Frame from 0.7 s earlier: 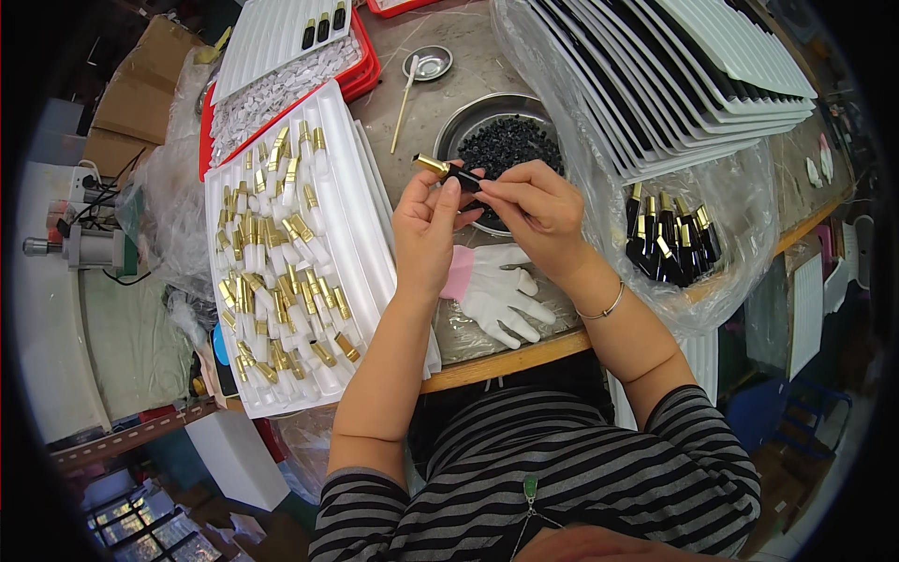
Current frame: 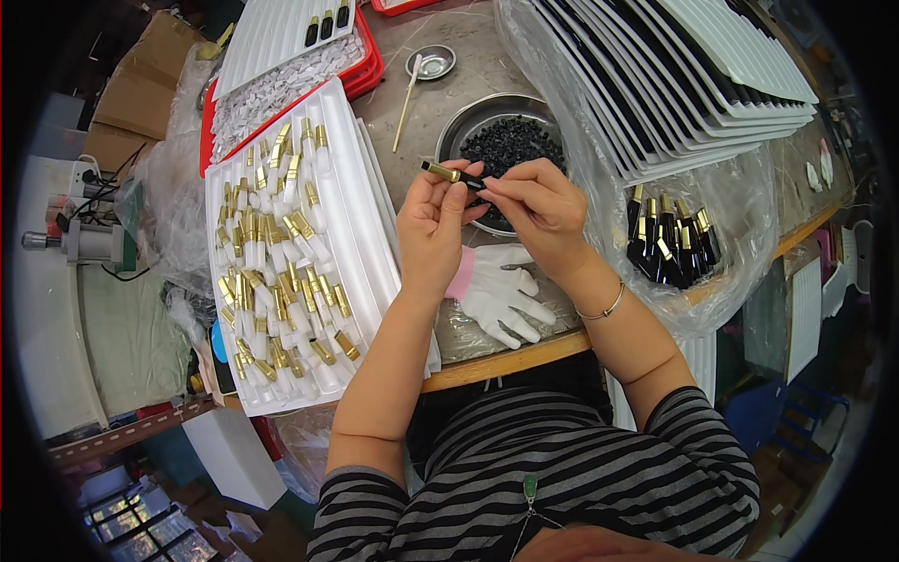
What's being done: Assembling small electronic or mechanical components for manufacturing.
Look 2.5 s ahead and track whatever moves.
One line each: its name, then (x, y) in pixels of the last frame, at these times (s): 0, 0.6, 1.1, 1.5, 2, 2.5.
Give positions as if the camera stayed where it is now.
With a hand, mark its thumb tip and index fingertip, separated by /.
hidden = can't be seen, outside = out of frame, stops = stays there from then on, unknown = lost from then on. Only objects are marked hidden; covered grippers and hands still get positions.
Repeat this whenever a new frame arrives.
right hand: (492, 194)/(497, 183) (493, 194)/(496, 184) (494, 191)/(494, 181) (502, 174)/(499, 169) stops

